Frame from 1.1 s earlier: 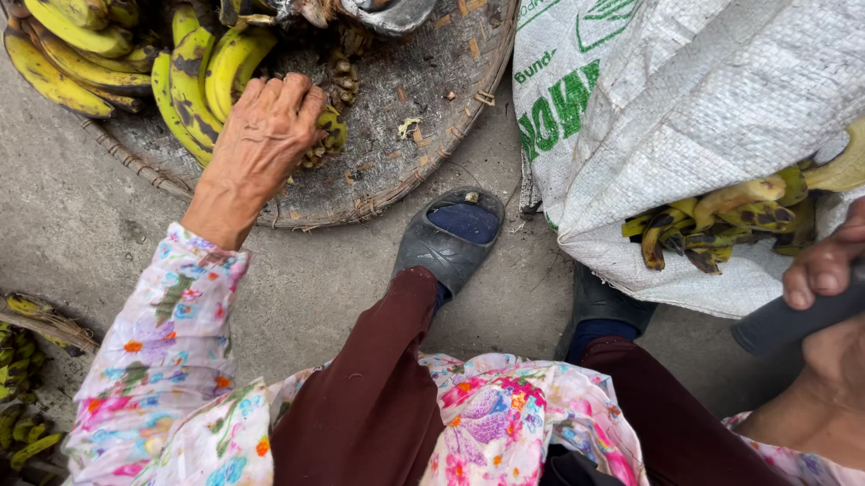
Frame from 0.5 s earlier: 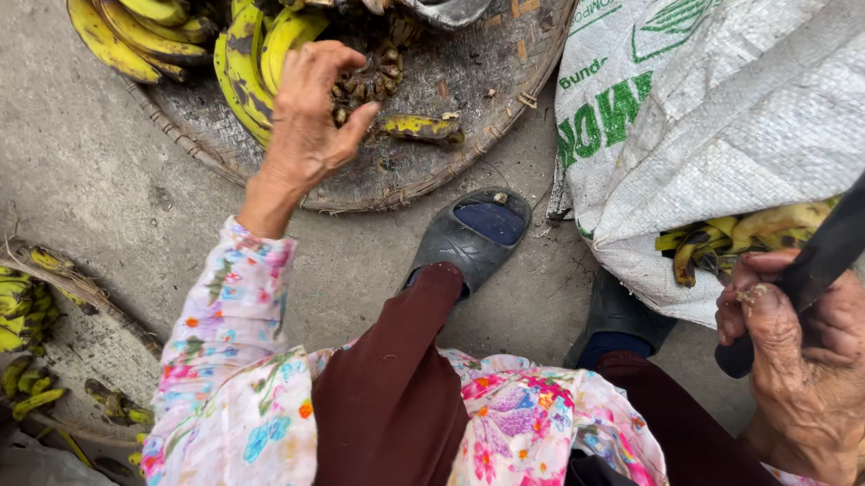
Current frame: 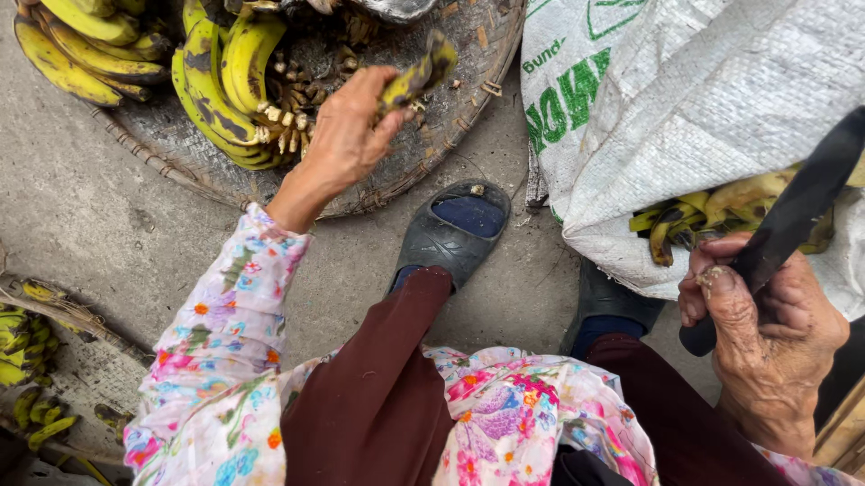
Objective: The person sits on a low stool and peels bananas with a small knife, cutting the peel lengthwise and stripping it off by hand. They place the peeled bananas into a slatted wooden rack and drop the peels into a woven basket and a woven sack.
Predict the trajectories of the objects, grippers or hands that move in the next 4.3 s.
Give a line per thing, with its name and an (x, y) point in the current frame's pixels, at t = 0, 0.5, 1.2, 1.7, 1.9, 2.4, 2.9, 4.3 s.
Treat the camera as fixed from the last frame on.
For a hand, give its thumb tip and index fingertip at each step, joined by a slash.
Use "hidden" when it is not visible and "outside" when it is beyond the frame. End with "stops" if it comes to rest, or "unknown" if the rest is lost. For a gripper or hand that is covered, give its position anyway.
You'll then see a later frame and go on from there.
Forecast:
dark-bladed knife: (777, 232) (675, 238) (680, 269) (826, 264) (851, 343) (829, 280) (740, 212) (861, 275)
single spotted yellow banana: (414, 77) (648, 198) (676, 247) (612, 213) (632, 137) (667, 142) (742, 198) (679, 288)
left hand: (412, 109)/(409, 76) (573, 245)/(613, 173) (590, 245)/(681, 188) (651, 307)/(677, 235) (687, 223)/(684, 177) (707, 175)/(699, 88) (759, 284)/(775, 199) (715, 307)/(753, 260)
right hand: (706, 269)/(710, 247) (692, 290)/(779, 206) (720, 326)/(763, 260) (817, 334)/(790, 259) (820, 389)/(821, 317) (779, 302)/(807, 256) (711, 245)/(729, 204) (756, 305)/(796, 272)

